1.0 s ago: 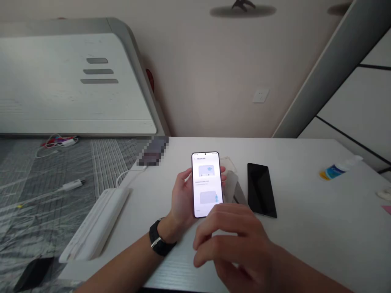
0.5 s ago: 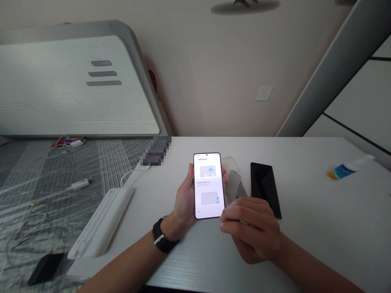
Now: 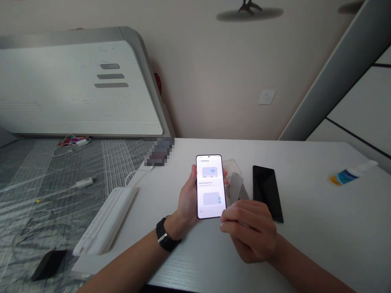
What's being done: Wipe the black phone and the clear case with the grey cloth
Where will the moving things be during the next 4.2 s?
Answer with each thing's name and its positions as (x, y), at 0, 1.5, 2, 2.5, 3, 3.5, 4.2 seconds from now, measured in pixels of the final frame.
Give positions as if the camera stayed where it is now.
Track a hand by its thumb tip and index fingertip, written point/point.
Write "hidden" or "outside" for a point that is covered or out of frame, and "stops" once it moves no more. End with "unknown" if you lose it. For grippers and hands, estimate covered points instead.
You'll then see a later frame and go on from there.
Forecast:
black Samsung phone: (211, 186) (210, 186) (215, 189) (214, 188) (211, 186) (202, 179) (209, 188)
grey cloth: (238, 190) (238, 190) (238, 190) (238, 190) (238, 190) (247, 209) (211, 186)
left hand: (196, 164)/(226, 168) (194, 165)/(222, 168) (202, 167)/(227, 169) (200, 166)/(225, 168) (198, 165)/(223, 171) (205, 166)/(215, 168) (204, 165)/(224, 172)
right hand: (232, 223)/(225, 235) (243, 200)/(233, 210) (214, 206)/(211, 176) (224, 196)/(217, 183) (235, 187)/(229, 173) (236, 186)/(241, 193) (202, 230)/(200, 185)

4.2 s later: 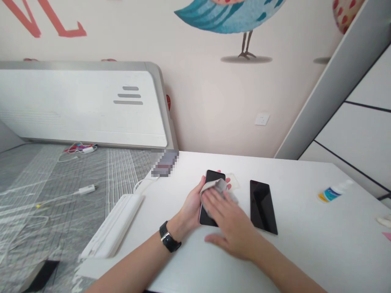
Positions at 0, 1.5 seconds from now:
right hand: (205, 237)/(205, 194) (206, 237)/(200, 202)

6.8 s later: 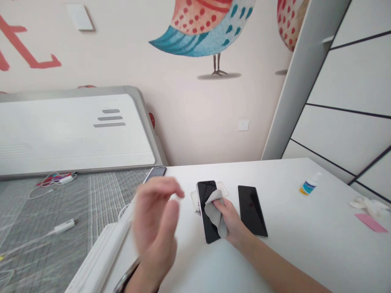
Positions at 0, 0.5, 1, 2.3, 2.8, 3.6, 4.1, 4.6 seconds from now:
black Samsung phone: (210, 212) (207, 208) (216, 195) (213, 215) (222, 208) (213, 203) (211, 218) (221, 212)
grey cloth: (216, 212) (215, 212) (231, 192) (232, 219) (230, 219) (229, 210) (227, 228) (224, 221)
right hand: (212, 198)/(209, 200) (209, 201)/(208, 199) (224, 187)/(227, 180) (227, 206)/(225, 215) (227, 200)/(222, 204) (226, 205)/(226, 205) (222, 213)/(227, 221) (219, 211)/(221, 208)

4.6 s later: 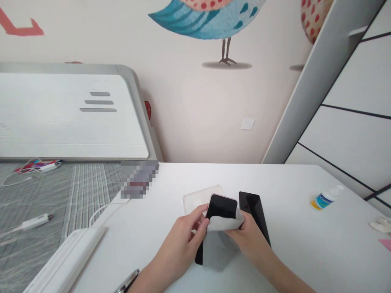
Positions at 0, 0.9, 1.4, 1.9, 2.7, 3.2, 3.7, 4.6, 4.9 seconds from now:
black Samsung phone: (218, 225) (205, 220) (205, 233) (214, 229) (211, 247) (216, 259) (214, 264) stops
grey cloth: (221, 237) (223, 231) (217, 246) (234, 215) (252, 194) (263, 203) (248, 206) (221, 212) (227, 197)
clear phone case: (203, 199) (203, 199) (203, 199) (203, 199) (203, 199) (203, 199) (201, 200) (218, 221) (207, 217)
left hand: (211, 216)/(215, 207) (193, 196)/(193, 202) (205, 207)/(210, 206) (213, 224)/(218, 212) (209, 221)/(209, 230) (210, 240)/(210, 239) (196, 212)/(194, 187) (214, 228)/(211, 198) (209, 224)/(205, 194)
right hand: (216, 224)/(217, 219) (225, 218)/(225, 218) (216, 230)/(221, 235) (235, 203)/(235, 194) (256, 184)/(250, 180) (273, 183)/(245, 178) unknown

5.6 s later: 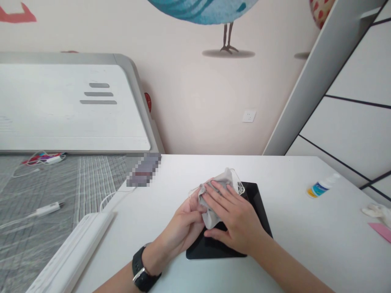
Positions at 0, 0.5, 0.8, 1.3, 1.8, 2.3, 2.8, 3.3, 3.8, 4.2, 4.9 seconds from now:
grey cloth: (216, 198) (224, 186) (215, 200) (215, 195) (203, 205) (204, 205) (223, 181) (204, 202) (204, 202) (204, 201) (222, 181)
clear phone case: (219, 195) (208, 200) (207, 195) (207, 195) (211, 195) (216, 195) (208, 194) (212, 188) (213, 191) (214, 192) (200, 192)
left hand: (210, 221)/(213, 182) (206, 231)/(213, 178) (200, 197)/(210, 179) (194, 183)/(210, 177) unknown
right hand: (202, 238)/(203, 193) (207, 230)/(210, 186) (197, 249)/(197, 198) (194, 235)/(201, 190) (184, 274)/(190, 205) (192, 255)/(195, 200) (197, 235)/(204, 186) (194, 246)/(195, 197) (195, 250)/(197, 197) (191, 263)/(194, 201) (215, 224)/(210, 197)

